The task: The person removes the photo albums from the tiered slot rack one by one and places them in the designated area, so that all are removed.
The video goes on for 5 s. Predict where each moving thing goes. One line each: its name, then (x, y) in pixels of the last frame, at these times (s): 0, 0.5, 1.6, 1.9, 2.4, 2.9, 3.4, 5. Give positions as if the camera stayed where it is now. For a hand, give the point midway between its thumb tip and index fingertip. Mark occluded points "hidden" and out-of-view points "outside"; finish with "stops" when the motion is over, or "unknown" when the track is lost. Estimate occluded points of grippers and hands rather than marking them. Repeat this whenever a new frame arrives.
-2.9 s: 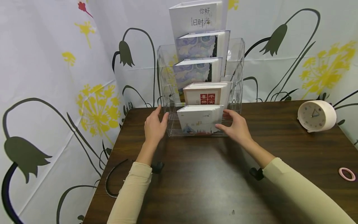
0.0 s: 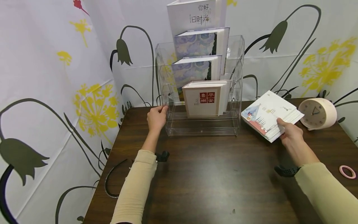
small white illustrated photo album: (271, 115) (267, 117) (265, 119) stops
beige photo album with red characters: (204, 100) (204, 100) (204, 100) (204, 100) (204, 100) (204, 100) (204, 100) (237, 94)
right hand: (269, 118) (265, 120) (270, 131) (268, 124) (245, 103) (220, 98) (217, 96) (243, 98)

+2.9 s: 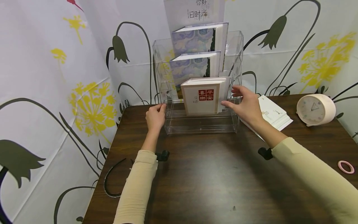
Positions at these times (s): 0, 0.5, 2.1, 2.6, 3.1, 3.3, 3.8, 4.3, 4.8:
beige photo album with red characters: (202, 97) (203, 97) (237, 92) (267, 124) (293, 153) stops
right hand: (219, 95) (216, 93) (242, 96) unknown

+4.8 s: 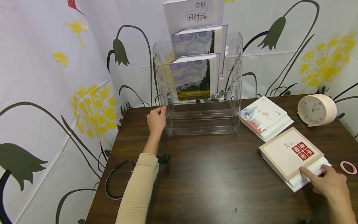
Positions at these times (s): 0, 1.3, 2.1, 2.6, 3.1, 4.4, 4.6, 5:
beige photo album with red characters: (294, 156) (300, 149) stops
landscape painting photo album: (194, 78) (194, 78) (194, 79) (194, 79) (194, 79) (232, 101) (237, 128) (242, 171)
right hand: (306, 166) (214, 85) (205, 80) (203, 82) (202, 82) (238, 108) (243, 131) (246, 163)

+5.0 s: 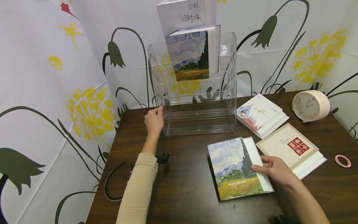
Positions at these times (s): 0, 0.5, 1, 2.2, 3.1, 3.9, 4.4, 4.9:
landscape painting photo album: (238, 169) (257, 189) (257, 191) stops
landscape painting photo album: (192, 54) (192, 54) (192, 54) (192, 54) (192, 54) (192, 54) (190, 58) (184, 60)
right hand: (243, 161) (260, 176) (263, 178) (263, 176) (223, 84) (205, 51) (202, 59) (197, 59)

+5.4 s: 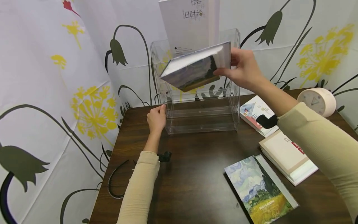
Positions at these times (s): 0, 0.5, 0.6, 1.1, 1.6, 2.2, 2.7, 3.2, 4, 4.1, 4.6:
landscape painting photo album: (196, 68) (212, 133) (214, 139) (213, 155) stops
right hand: (208, 69) (209, 120) (207, 125) (197, 138) (194, 136) (198, 139) (200, 140) (202, 138) (206, 54) (207, 41) (208, 25)

